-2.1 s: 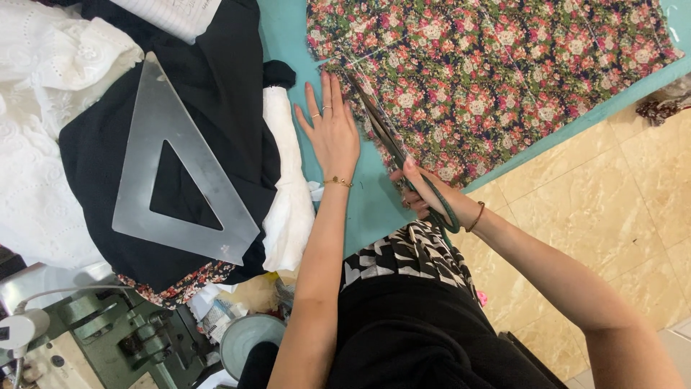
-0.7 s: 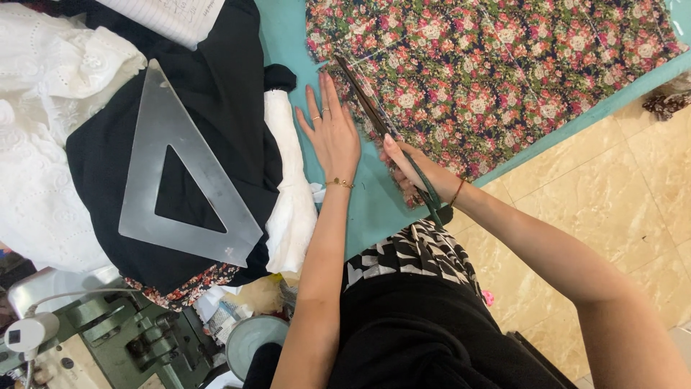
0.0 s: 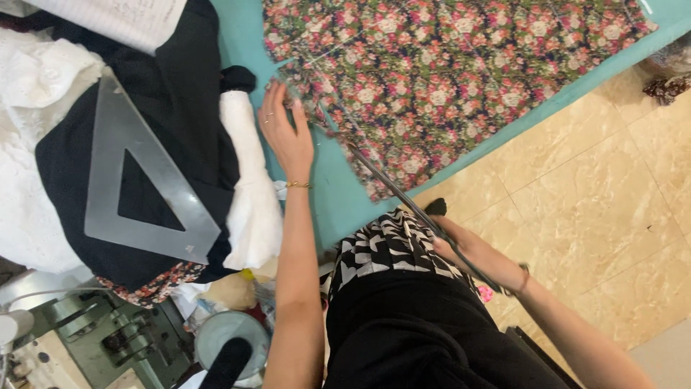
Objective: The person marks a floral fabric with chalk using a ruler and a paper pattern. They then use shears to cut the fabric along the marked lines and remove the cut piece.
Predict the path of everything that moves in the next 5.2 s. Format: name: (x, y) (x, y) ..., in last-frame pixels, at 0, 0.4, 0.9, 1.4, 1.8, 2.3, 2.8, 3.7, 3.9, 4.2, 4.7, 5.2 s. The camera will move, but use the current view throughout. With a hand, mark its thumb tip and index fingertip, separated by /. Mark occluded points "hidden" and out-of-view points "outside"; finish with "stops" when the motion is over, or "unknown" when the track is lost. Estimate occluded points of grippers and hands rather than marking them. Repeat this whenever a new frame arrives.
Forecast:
large green-handled shears: (423, 218) (525, 223) (581, 209) (635, 179) (661, 116) (648, 27) outside outside outside outside outside outside
chalk-marked floral fabric panel: (459, 81) (459, 81) (459, 81) (459, 81) (459, 81) (459, 81) (459, 81) (459, 81) (459, 81) (459, 81) (422, 78) (432, 96)
narrow floral fabric strip: (311, 110) (314, 117) (278, 133) (362, 40) outside outside outside (313, 295) (315, 275) (324, 256) hidden hidden
left hand: (292, 103)/(279, 85) (319, 123)/(299, 129) (273, 140)/(271, 141) outside outside outside outside (284, 319)/(280, 317) (292, 300)/(292, 297) (303, 274)/(304, 276) (306, 257)/(311, 253) (338, 228)/(348, 227)
right hand: (432, 240)/(426, 221) (523, 251)/(505, 229) (586, 235)/(558, 211) (638, 198)/(596, 179) (667, 144)/(616, 128) (671, 53)/(601, 67) outside/(557, 4) outside outside (549, 24)/outside (581, 47)/(594, 10) (607, 19)/outside

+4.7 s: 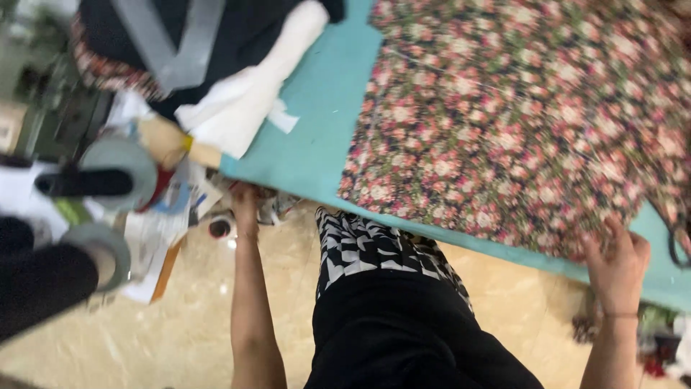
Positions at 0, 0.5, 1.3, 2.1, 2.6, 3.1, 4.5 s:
large green-handled shears: (672, 221) (672, 221) (672, 221) (672, 221) (672, 221) (672, 221) outside
chalk-marked floral fabric panel: (491, 157) (505, 173) (472, 146) (427, 135) (394, 128) (373, 126) (402, 112)
left hand: (249, 185)/(254, 187) (336, 190)/(338, 198) (352, 166)/(350, 154) (351, 166)/(347, 152) (346, 158)/(346, 149) (332, 155)/(308, 125) (481, 123)/(469, 96)
right hand: (584, 240)/(610, 227) (597, 240)/(616, 247) (541, 191)/(545, 199) (452, 160)/(470, 148) (371, 161)/(370, 148) (548, 192)/(563, 179) outside

